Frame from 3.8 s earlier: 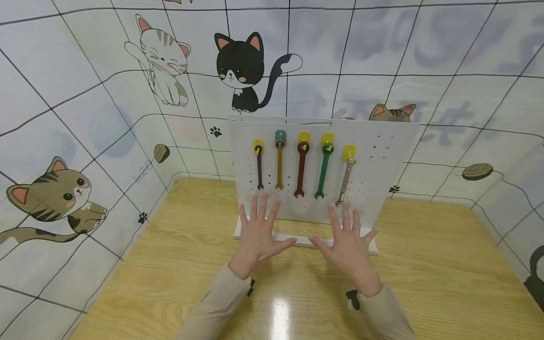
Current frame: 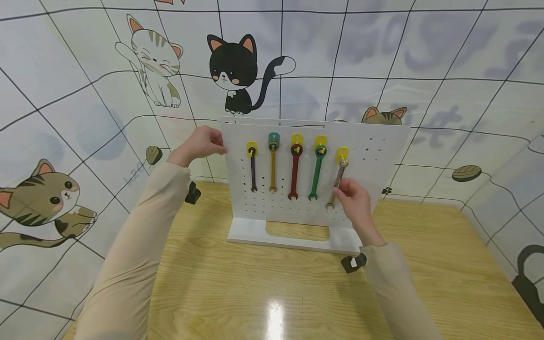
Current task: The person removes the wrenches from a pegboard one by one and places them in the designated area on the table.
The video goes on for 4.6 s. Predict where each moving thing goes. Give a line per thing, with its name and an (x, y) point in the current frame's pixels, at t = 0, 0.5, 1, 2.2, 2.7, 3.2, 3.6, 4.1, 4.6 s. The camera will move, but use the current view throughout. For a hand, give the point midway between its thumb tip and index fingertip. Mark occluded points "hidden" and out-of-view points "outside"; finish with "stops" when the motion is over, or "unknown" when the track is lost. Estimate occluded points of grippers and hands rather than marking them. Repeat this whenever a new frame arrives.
silver wrench: (337, 184) (338, 189) (338, 197) (347, 197) (351, 211) (360, 234) (371, 255) (387, 277) (396, 289)
right hand: (339, 188) (340, 193) (340, 199) (349, 195) (352, 209) (361, 233) (371, 253) (387, 275) (397, 287)

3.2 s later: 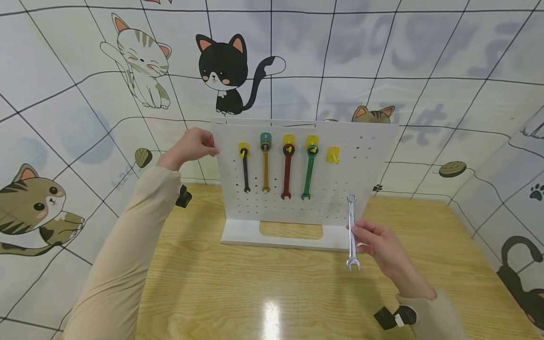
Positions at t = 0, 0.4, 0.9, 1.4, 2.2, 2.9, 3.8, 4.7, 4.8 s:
silver wrench: (352, 231) (363, 252) (379, 273) (389, 284) (386, 289) stops
right hand: (354, 230) (364, 250) (379, 271) (389, 282) (389, 286) (388, 287) (390, 275) (366, 235) (362, 231)

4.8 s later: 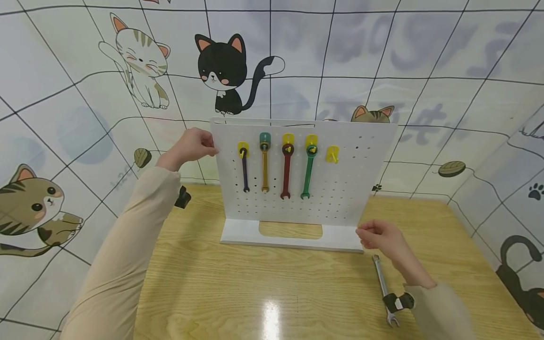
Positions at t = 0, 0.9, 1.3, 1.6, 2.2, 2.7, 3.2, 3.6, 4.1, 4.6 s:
green wrench: (309, 172) (309, 172) (309, 172) (307, 173) (307, 177) (308, 181) (309, 187) (309, 187) (313, 185) (317, 199)
right hand: (362, 230) (325, 191) (316, 178) (312, 177) (310, 180) (311, 184) (312, 188) (313, 185) (316, 184) (320, 198)

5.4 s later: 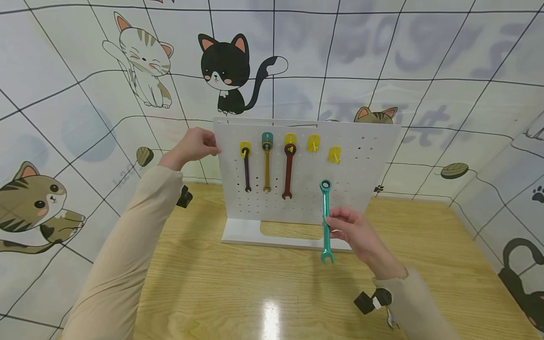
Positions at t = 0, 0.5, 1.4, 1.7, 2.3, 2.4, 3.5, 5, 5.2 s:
green wrench: (326, 221) (335, 235) (358, 257) (371, 264) (394, 281) (397, 284) (406, 291) (397, 285) (397, 285)
right hand: (330, 220) (337, 233) (360, 254) (372, 260) (394, 276) (397, 277) (407, 286) (405, 283) (401, 275)

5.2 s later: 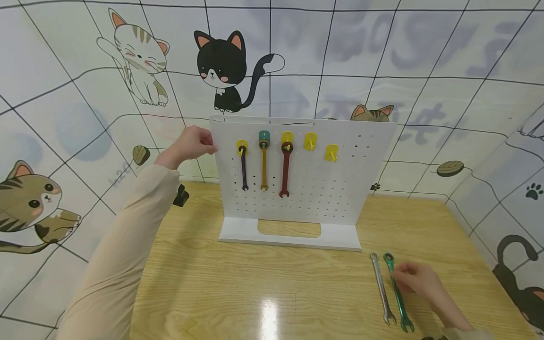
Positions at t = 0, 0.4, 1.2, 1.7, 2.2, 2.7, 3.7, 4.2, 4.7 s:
right hand: (398, 275) (383, 257) (352, 238) (331, 225) (311, 209) (298, 187) (286, 178) (286, 182) (286, 184)

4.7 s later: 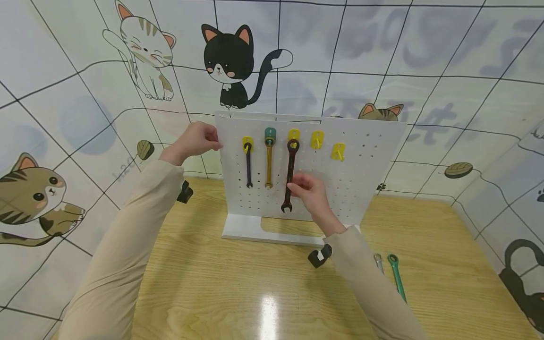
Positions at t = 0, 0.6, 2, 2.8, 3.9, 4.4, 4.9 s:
red wrench: (290, 176) (291, 180) (294, 183) (302, 202) (320, 230) (337, 242) (356, 254)
right hand: (292, 183) (292, 186) (295, 188) (303, 207) (321, 233) (339, 246) (356, 256)

